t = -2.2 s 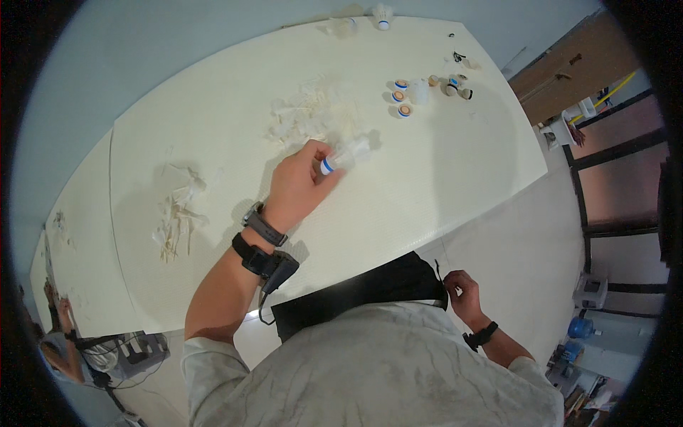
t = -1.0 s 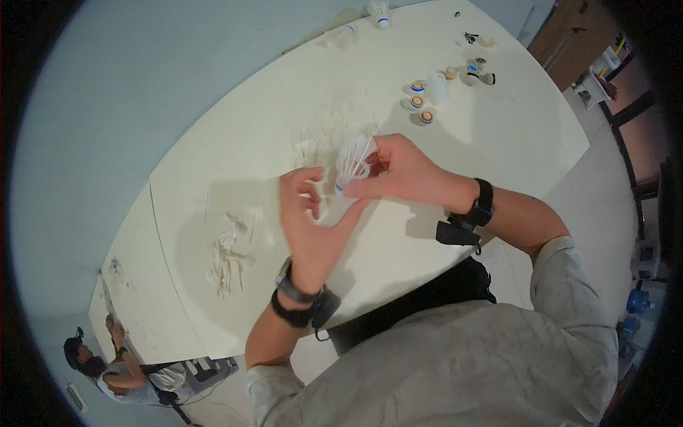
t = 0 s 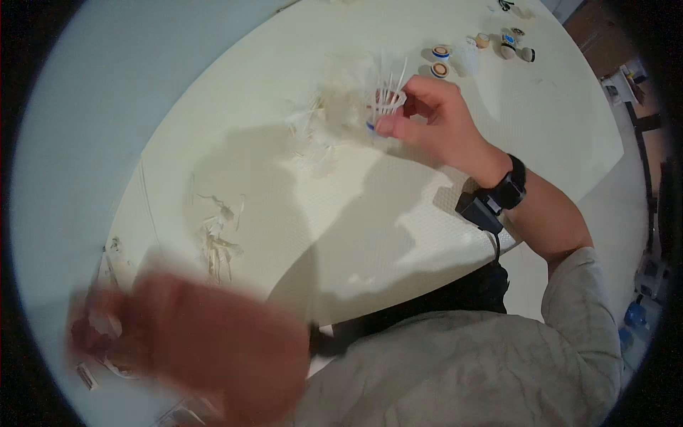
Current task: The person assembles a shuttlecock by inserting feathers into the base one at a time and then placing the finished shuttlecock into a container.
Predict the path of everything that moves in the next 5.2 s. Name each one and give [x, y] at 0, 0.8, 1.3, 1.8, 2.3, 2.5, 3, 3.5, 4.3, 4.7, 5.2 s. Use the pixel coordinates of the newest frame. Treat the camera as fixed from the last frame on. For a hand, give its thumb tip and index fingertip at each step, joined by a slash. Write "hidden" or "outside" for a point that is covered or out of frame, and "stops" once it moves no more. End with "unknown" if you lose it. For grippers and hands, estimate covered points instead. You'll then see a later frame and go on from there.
partly feathered white shuttlecock with blue band: [384, 106] [358, 151] [366, 139] [361, 142] [363, 142] [355, 149] [351, 148] [375, 137] [378, 140] [382, 140] [383, 139]
white feather: hidden hidden hidden hidden [391, 94] [391, 98] [394, 98] [401, 91] [403, 96] [398, 101] [397, 108]
left hand: outside/[89, 379] [343, 143]/[386, 161] [351, 133]/[385, 146] [379, 136]/[390, 144] [393, 139]/[390, 139] [387, 134]/[389, 137] [382, 135]/[383, 135] [392, 143]/[387, 121] [395, 148]/[391, 128] [399, 149]/[391, 129] [401, 150]/[392, 131]
right hand: [374, 127]/[379, 114] [420, 98]/[410, 94] [418, 100]/[413, 98] [420, 93]/[416, 95] [395, 107]/[372, 67] [391, 116]/[376, 78] [386, 120]/[388, 118] [392, 113]/[394, 109] [399, 113]/[396, 110] [393, 119]/[402, 110] [395, 115]/[407, 109]

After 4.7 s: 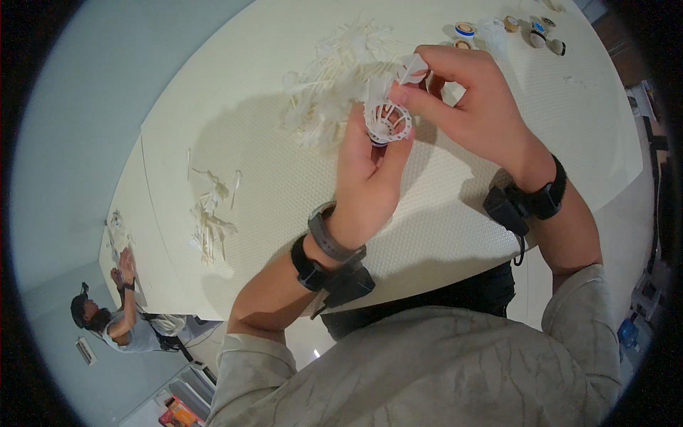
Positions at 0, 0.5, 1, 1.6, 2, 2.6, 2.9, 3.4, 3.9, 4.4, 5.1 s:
partly feathered white shuttlecock with blue band: [386, 120] [387, 119] [388, 121] [387, 123] [387, 126] [460, 37] [428, 37] [410, 17] hidden [460, 222] [380, 249]
white feather: [406, 76] [404, 84] [401, 87] [398, 92] [397, 97] hidden hidden hidden hidden hidden hidden
left hand: [405, 132]/[397, 107] [407, 133]/[398, 110] [408, 133]/[399, 112] [406, 136]/[399, 106] [407, 134]/[399, 106] [469, 211]/[465, 136] [434, 267]/[437, 194] [416, 250]/[384, 182] [561, 228]/[574, 182] [459, 290]/[460, 250] [388, 283]/[394, 256]
right hand: [399, 96]/[411, 86] [401, 91]/[416, 85] [401, 95]/[419, 93] [400, 101]/[415, 95] [402, 104]/[405, 96] [481, 17]/[467, 11] [448, 12]/[450, 31] outside/[454, 13] unknown

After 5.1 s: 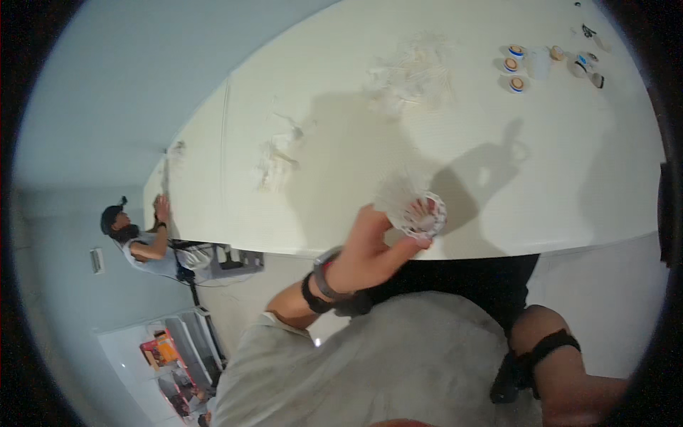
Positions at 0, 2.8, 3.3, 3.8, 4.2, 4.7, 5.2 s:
partly feathered white shuttlecock with blue band: [418, 210] [378, 141] [403, 136] [440, 136] [429, 122] [422, 116] [424, 117]
white feather: hidden hidden [459, 80] [451, 79] [467, 72] [464, 96] [461, 102]
left hand: [417, 237]/[428, 214] [258, 221]/[263, 188] [420, 163]/[394, 168] [456, 165]/[442, 140] [453, 148]/[452, 123] [448, 129]/[455, 132] [450, 130]/[453, 138]

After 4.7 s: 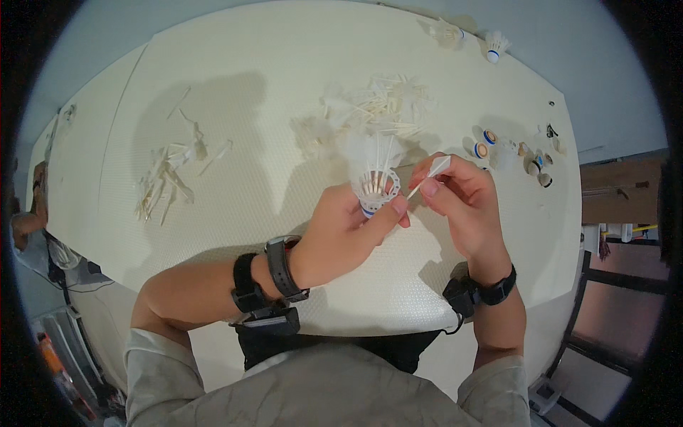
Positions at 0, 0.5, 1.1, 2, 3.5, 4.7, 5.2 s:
partly feathered white shuttlecock with blue band: [376, 181] [378, 184] [377, 190] [406, 193] [413, 201] [416, 205] [413, 207]
white feather: [431, 174] [425, 179] [431, 180] [464, 170] [440, 183] [437, 190] [430, 193]
left hand: [403, 206]/[405, 207] [403, 207]/[400, 214] [410, 210]/[404, 207] [402, 218]/[404, 193] [409, 227]/[406, 200] [412, 226]/[409, 205] [413, 228]/[410, 207]
right hand: [423, 185]/[417, 178] [429, 176]/[422, 167] [414, 201]/[407, 178] [451, 175]/[483, 134] [445, 186]/[458, 173] [440, 194]/[455, 186] [435, 198]/[448, 190]

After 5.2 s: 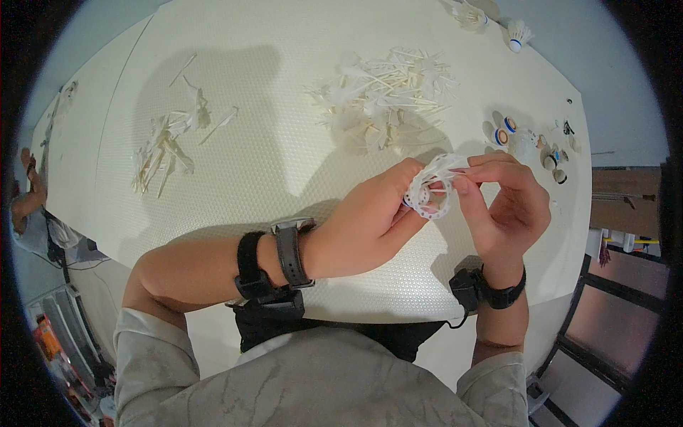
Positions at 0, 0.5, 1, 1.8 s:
partly feathered white shuttlecock with blue band: [430, 189] [430, 188] [443, 259] [395, 156]
left hand: [429, 211]/[427, 188] [430, 209]/[430, 184] [421, 275]/[436, 249] [416, 183]/[405, 175]
right hand: [456, 181]/[471, 174] [457, 179]/[465, 175] [444, 149]/[445, 138] [451, 152]/[437, 157]

